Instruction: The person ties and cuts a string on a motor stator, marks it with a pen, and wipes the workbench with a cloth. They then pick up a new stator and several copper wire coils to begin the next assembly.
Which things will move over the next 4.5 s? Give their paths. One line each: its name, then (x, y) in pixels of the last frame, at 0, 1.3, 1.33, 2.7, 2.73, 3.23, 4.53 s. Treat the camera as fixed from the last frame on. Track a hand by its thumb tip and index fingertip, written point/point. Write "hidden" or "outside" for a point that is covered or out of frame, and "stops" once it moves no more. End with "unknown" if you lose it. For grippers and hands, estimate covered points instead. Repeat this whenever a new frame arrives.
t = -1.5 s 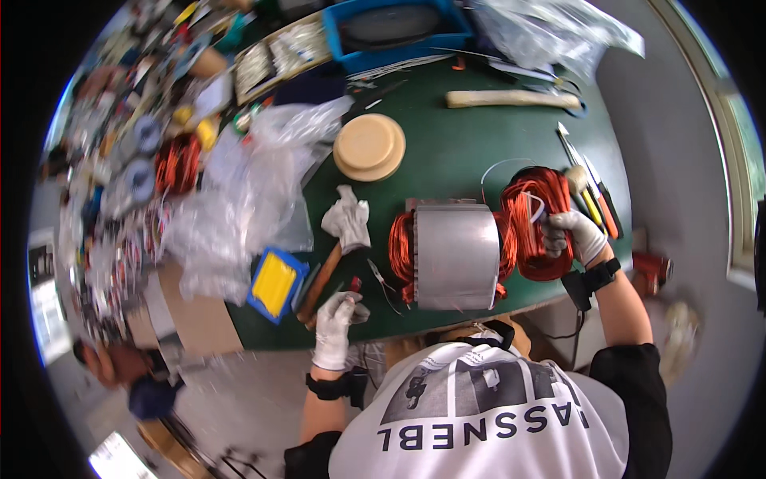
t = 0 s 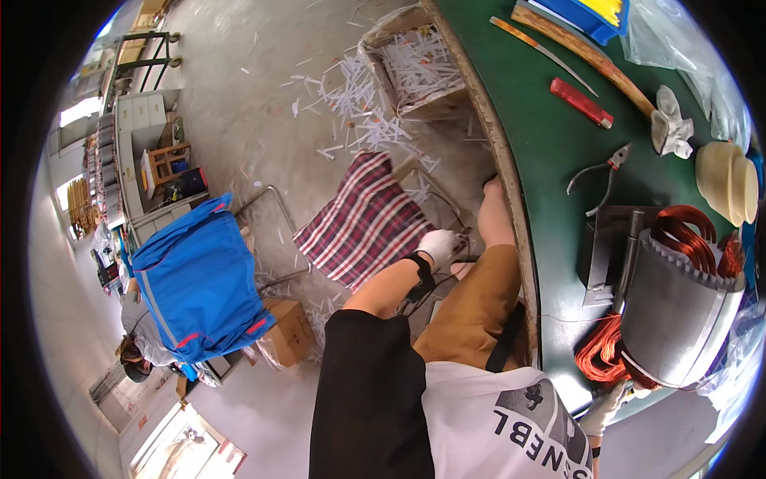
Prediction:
metal chair with plaid seat cushion: (359, 224) (363, 179) (364, 173) hidden hidden hidden hidden
left hand: (451, 249)/(453, 244) (252, 296)/(255, 292) (242, 280)/(246, 276) (494, 260)/(534, 276) (496, 260)/(535, 275) (557, 206)/(569, 184) (612, 446)/(637, 453)
right hand: (626, 383)/(622, 376) (604, 384)/(604, 376) (603, 385)/(605, 376) (435, 285)/(428, 281) (435, 286)/(427, 281) (459, 320)/(455, 321) (636, 388)/(647, 378)

